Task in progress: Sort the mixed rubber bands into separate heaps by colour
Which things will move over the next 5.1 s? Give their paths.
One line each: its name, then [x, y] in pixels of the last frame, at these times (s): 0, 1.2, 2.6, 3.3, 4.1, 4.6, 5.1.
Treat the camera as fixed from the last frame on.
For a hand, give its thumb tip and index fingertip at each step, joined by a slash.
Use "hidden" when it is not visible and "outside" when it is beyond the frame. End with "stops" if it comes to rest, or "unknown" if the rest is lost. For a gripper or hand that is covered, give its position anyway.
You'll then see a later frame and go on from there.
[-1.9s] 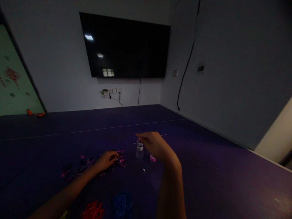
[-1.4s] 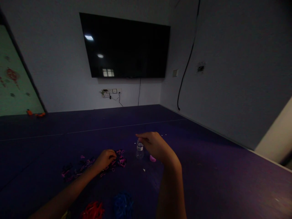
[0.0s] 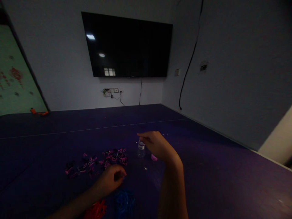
left hand: [121, 178]/[125, 177] outside [68, 215]/[69, 190] [57, 180]/[65, 175] [59, 178]/[67, 177] stops
right hand: [141, 138]/[135, 135] [115, 218]/[112, 196] [123, 213]/[112, 205] [110, 163]/[109, 164] [108, 162]/[110, 163] [116, 157]/[113, 159] [121, 154]/[117, 154]

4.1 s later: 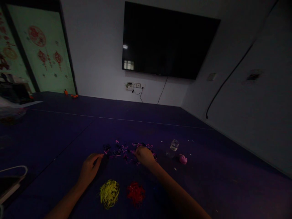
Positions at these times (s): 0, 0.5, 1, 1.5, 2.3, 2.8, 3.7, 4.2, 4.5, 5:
left hand: [102, 157]/[105, 157] [103, 157]/[105, 158] [103, 157]/[106, 158] [103, 158]/[106, 159] [104, 158]/[107, 159] [108, 160]/[109, 161] [125, 170]/[132, 161] [113, 150]/[113, 145] [118, 147]/[120, 140] [119, 142]/[124, 143]
right hand: [136, 153]/[136, 154] [142, 150]/[138, 151] [147, 149]/[142, 148] [141, 148]/[140, 149] [142, 147]/[141, 149] [168, 191]/[164, 194] [162, 171]/[156, 162] [141, 151]/[143, 144] [142, 141]/[140, 138] [139, 143]/[134, 143]

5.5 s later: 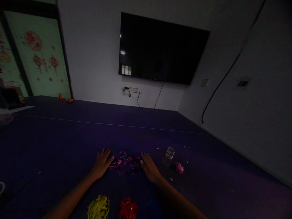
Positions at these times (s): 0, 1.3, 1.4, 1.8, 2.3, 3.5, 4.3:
left hand: [114, 156]/[112, 151] [120, 169]/[122, 157] [120, 167]/[121, 161] [118, 164]/[119, 166] [119, 167]/[124, 164] [116, 165]/[120, 164] [119, 169]/[123, 167]
right hand: [140, 160]/[140, 154] [134, 167]/[134, 155] [135, 166]/[133, 158] [136, 164]/[133, 163] [135, 167]/[132, 168] [132, 173]/[128, 169] [131, 174]/[128, 169]

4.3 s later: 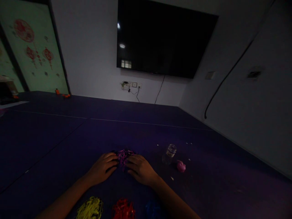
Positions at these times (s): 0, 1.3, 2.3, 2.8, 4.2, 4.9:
bunch of pink rubber bands: hidden hidden hidden [123, 169] [123, 174] [117, 173]
left hand: [115, 167]/[120, 165] [112, 162]/[116, 161] [115, 166]/[120, 163] [118, 172]/[122, 172] [118, 170]/[123, 167] [122, 189]/[130, 183]
right hand: [128, 172]/[125, 167] [132, 166]/[130, 167] [133, 164]/[129, 161] [132, 172]/[122, 171] [133, 170]/[122, 167] [136, 165]/[129, 167]

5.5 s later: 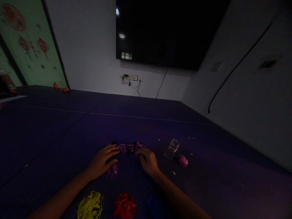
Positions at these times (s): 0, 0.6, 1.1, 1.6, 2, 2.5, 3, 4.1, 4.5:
left hand: [118, 162]/[121, 154] [116, 161]/[120, 161] [117, 160]/[122, 156] [115, 158]/[120, 156] [109, 152]/[113, 156] [110, 150]/[112, 157] [110, 152]/[113, 158] [115, 157]/[119, 152] [113, 157]/[118, 155]

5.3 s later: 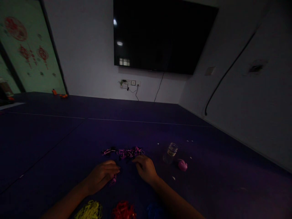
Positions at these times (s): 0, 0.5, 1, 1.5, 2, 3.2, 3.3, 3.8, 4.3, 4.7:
left hand: [114, 175]/[123, 174] [118, 171]/[123, 161] [117, 166]/[121, 156] [117, 165]/[121, 156] [119, 171]/[124, 161] [115, 169]/[118, 170] [114, 168]/[118, 168] [108, 159]/[112, 160] [105, 154]/[107, 154] [104, 152]/[106, 153]
right hand: [138, 164]/[131, 164] [138, 164]/[130, 163] [129, 170]/[122, 160] [127, 173]/[121, 163] [129, 169]/[124, 163] [130, 165]/[127, 164] stops

